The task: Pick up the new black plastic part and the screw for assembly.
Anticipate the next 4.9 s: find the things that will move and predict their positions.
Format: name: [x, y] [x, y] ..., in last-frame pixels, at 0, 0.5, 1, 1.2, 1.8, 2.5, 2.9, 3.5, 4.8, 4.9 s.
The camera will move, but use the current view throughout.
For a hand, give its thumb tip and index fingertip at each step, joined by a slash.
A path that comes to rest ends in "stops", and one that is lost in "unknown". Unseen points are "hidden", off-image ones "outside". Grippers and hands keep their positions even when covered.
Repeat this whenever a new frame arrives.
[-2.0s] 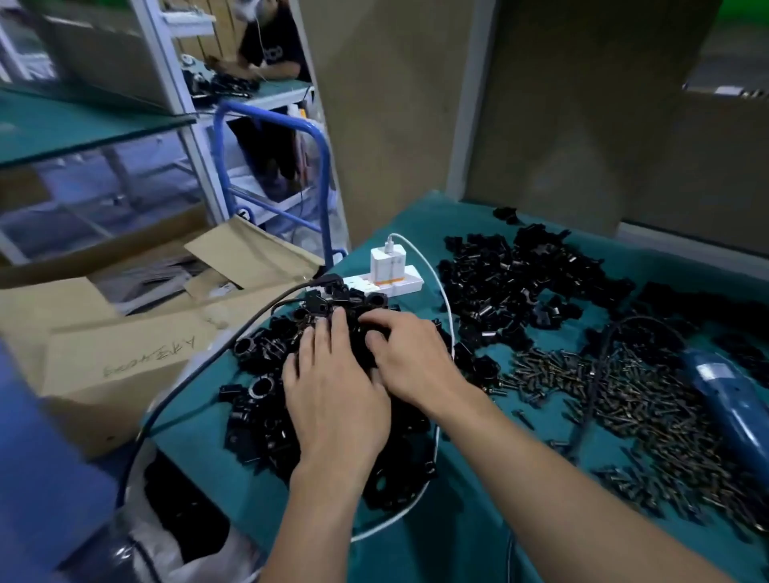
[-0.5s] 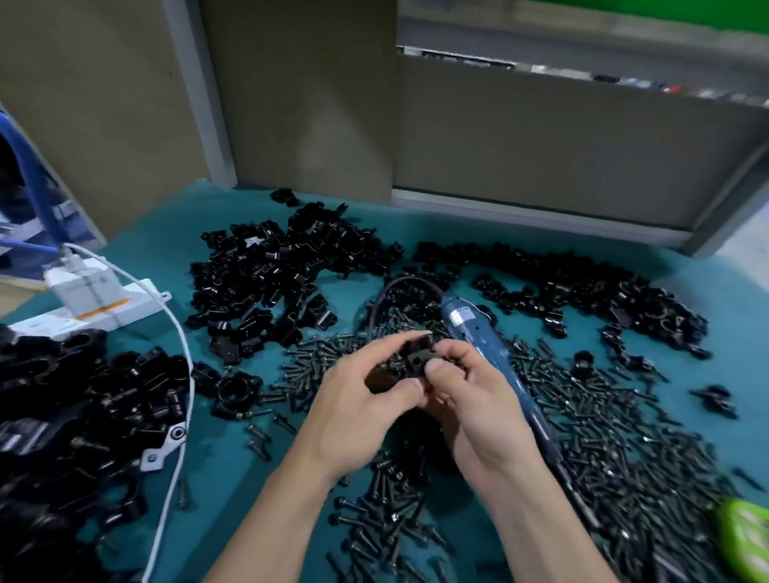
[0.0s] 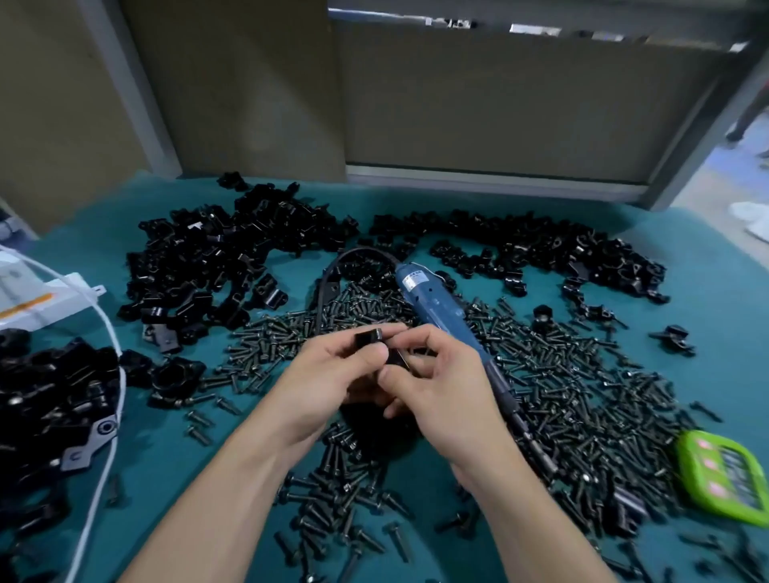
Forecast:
black plastic clamp half with threaded boss: [379, 349] [372, 335] [382, 341] [382, 349] [378, 338] [373, 361] [369, 346] [369, 360] [394, 335] [383, 334]
black plastic clamp cap: hidden [450, 277] [446, 253] [406, 323] [405, 329] [385, 367] [388, 355] [376, 376] [396, 347] [387, 347]
left hand: [384, 345]/[406, 331] [372, 331]/[394, 328] [383, 337]/[405, 331] [399, 349]/[416, 331] [394, 353]/[403, 316] [378, 380]/[417, 307] [370, 392]/[415, 311] [354, 413]/[402, 380] [384, 366]/[411, 323] [403, 351]/[418, 323]
right hand: [381, 369]/[385, 352] [457, 284]/[442, 275] [450, 268]/[443, 239] [407, 331]/[397, 299] [410, 337]/[408, 307] [378, 337]/[385, 347] [383, 343]/[389, 338] [382, 375]/[349, 344] [391, 350]/[387, 306] [387, 350]/[388, 295]

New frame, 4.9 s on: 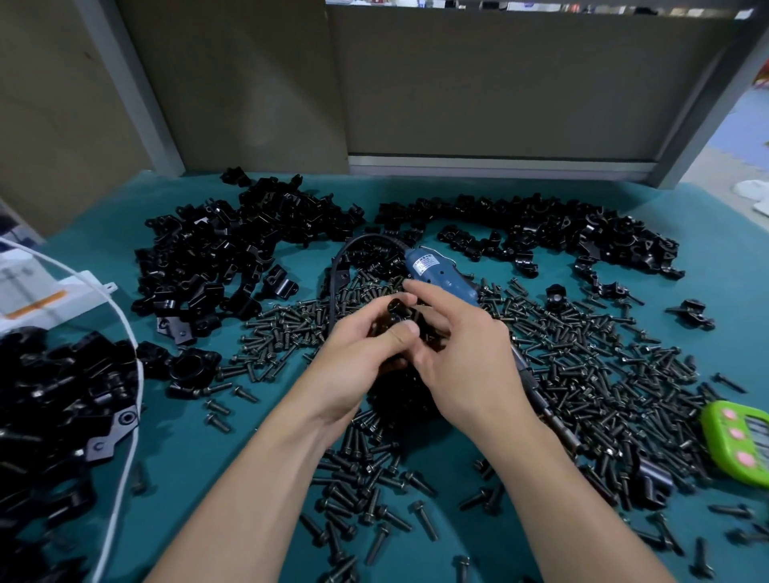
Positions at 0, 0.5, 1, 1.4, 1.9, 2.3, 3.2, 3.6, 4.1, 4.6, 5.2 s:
black plastic clamp half with threaded boss: [396, 316] [383, 309] [370, 315] [381, 314] [400, 328] [403, 333] [402, 333] [403, 342] [397, 342] stops
black plastic clamp cap: [401, 328] [391, 328] [379, 329] [391, 330] [408, 343] [409, 347] [404, 343] [404, 352] [398, 352] stops
dark metal flange screw: hidden hidden hidden hidden [436, 320] [426, 336] [423, 336] [427, 344] [420, 348] stops
left hand: [418, 332]/[431, 303] [393, 305]/[408, 292] [374, 307]/[386, 304] [389, 311]/[388, 301] [424, 336]/[429, 315] [433, 345]/[440, 322] [434, 347]/[437, 324] [437, 361]/[445, 322] [426, 357]/[432, 329] [419, 356]/[423, 327] [424, 358]/[430, 330]
right hand: [401, 332]/[400, 276] [408, 319]/[423, 297] [384, 448]/[386, 435] [382, 412]/[391, 403] [442, 326]/[441, 318] [431, 339]/[436, 331] [430, 327]/[435, 340] [433, 317]/[445, 367] [426, 326]/[436, 369] [428, 325]/[426, 354] [429, 324]/[429, 352]

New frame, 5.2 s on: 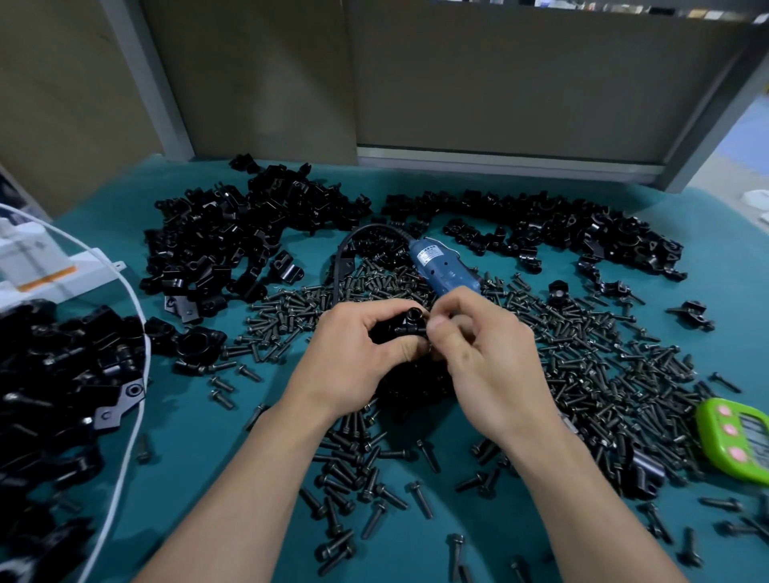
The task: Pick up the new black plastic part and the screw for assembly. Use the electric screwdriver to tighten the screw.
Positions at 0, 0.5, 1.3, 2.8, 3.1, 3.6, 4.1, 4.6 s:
blue electric screwdriver: [463, 291] [463, 291] [463, 291] [472, 309] [480, 291] [529, 238] [545, 237] [537, 234]
black plastic clamp half with threaded boss: [400, 325] [399, 328] [401, 329] [398, 323] [385, 304] [364, 307] [375, 310] [367, 312]
black plastic clamp cap: [398, 334] [399, 336] [401, 338] [398, 332] [389, 313] [368, 314] [377, 317] [369, 319]
dark metal flange screw: [422, 334] [423, 334] [424, 334] [419, 327] [407, 304] [385, 304] [396, 308] [388, 310]
left hand: [427, 344]/[433, 317] [431, 345]/[436, 312] [424, 346]/[433, 320] [422, 338]/[429, 314] [410, 320]/[419, 292] [385, 313]/[389, 288] [399, 317]/[408, 291] [391, 320]/[394, 300]
right hand: [433, 311]/[432, 337] [424, 307]/[439, 357] [432, 317]/[434, 346] [464, 314]/[488, 276] [454, 306]/[485, 279] [512, 209]/[517, 219] [528, 216]/[541, 216] [519, 219]/[536, 216]

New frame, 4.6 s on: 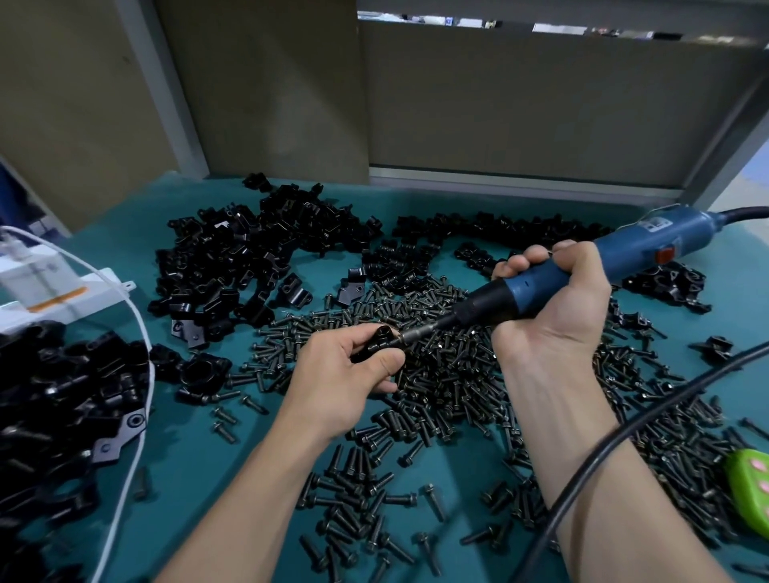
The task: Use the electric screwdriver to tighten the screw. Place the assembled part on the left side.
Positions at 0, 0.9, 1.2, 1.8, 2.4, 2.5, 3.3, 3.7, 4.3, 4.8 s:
blue electric screwdriver: [555, 274] [551, 276] [551, 277] [519, 293] [482, 345] stops
black plastic clamp half with threaded boss: [375, 344] [373, 342] [374, 341] [365, 330] [347, 320] [356, 325] [307, 309] [279, 299] [336, 301] [363, 324]
black plastic clamp cap: [377, 351] [375, 350] [376, 349] [369, 338] [349, 332] [356, 336] [308, 323] [280, 315] [348, 313] [373, 339]
dark metal flange screw: [396, 341] [394, 341] [394, 340] [387, 325] [374, 324] [379, 324] [455, 286] [431, 308] hidden hidden
left hand: [400, 352]/[403, 332] [397, 352]/[403, 332] [398, 351]/[403, 331] [386, 335]/[386, 308] [362, 318]/[359, 293] [371, 329]/[368, 297] [372, 328]/[384, 334] [289, 286]/[295, 280] [342, 296]/[355, 296] [380, 322]/[391, 322]
right hand: [535, 253]/[553, 250] [529, 253]/[547, 252] [531, 254]/[547, 250] [485, 275]/[506, 264] [409, 304]/[408, 307] [381, 317]/[384, 320] [459, 303]/[458, 289] [431, 331]/[431, 292] [468, 281]/[454, 268] [408, 458]/[399, 448]

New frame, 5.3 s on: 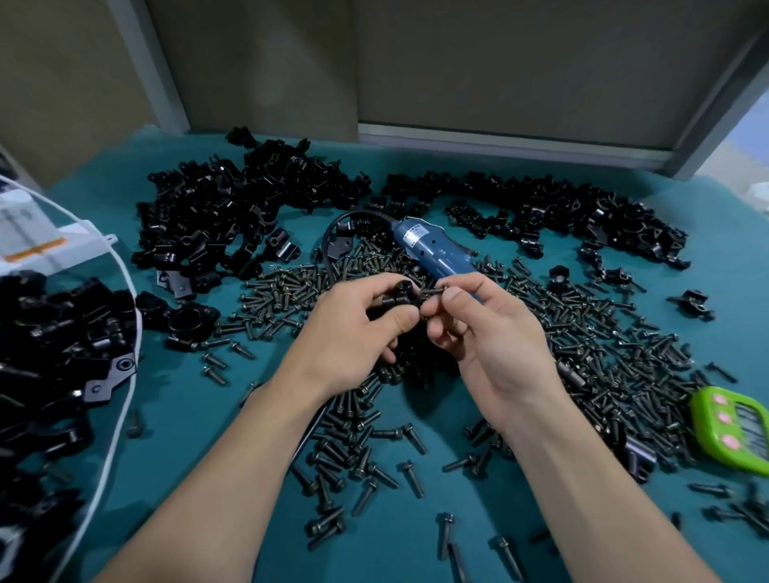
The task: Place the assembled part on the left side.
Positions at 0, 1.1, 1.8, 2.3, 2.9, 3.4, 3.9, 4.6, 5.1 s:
black plastic clamp half with threaded boss: [393, 299] [404, 297] [406, 302] [397, 295] [403, 303] [407, 304] [410, 307] [405, 312] [403, 311]
dark metal flange screw: [431, 291] [424, 299] [436, 299] [422, 303] [425, 304] [426, 305] [424, 308] [421, 313] [418, 312]
left hand: [410, 308]/[424, 298] [418, 308]/[437, 294] [419, 319]/[435, 282] [419, 306]/[430, 263] [425, 322]/[436, 265] [423, 318]/[440, 264] [421, 316]/[438, 282] [419, 327]/[441, 291] [420, 324]/[440, 291]
right hand: [442, 296]/[439, 288] [432, 295]/[430, 298] [440, 298]/[436, 298] [424, 298]/[420, 297] [430, 303]/[427, 290] [431, 301]/[430, 291] [436, 293]/[433, 312] [426, 309]/[426, 322] [425, 309]/[421, 314]

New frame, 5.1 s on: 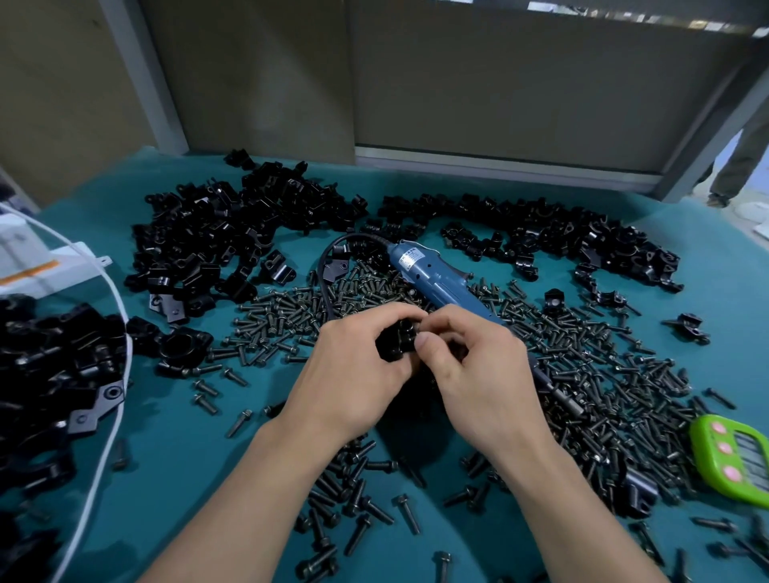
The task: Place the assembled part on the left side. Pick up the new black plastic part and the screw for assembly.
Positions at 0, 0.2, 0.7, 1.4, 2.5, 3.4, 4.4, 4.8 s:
black plastic clamp half with threaded boss: [398, 338] [393, 335] [395, 323] [408, 320] [397, 324] [396, 327] [401, 333] [310, 278]
black plastic clamp cap: [395, 349] [392, 346] [397, 334] [412, 334] [397, 334] [396, 335] [401, 342] [317, 288]
dark metal flange screw: [413, 339] hidden hidden hidden [426, 330] [419, 331] [429, 336] [334, 275]
left hand: [415, 350]/[435, 318] [413, 355]/[426, 311] [418, 349]/[421, 307] [406, 344]/[412, 310] [420, 339]/[427, 298] [422, 345]/[416, 302] [429, 347]/[424, 308] [327, 281]/[309, 256]
right hand: [420, 336]/[416, 341] [412, 341]/[415, 327] [414, 327]/[419, 333] [422, 321]/[429, 316] [434, 309]/[422, 338] [427, 327]/[437, 354] [442, 309]/[453, 370] [442, 308]/[451, 266]

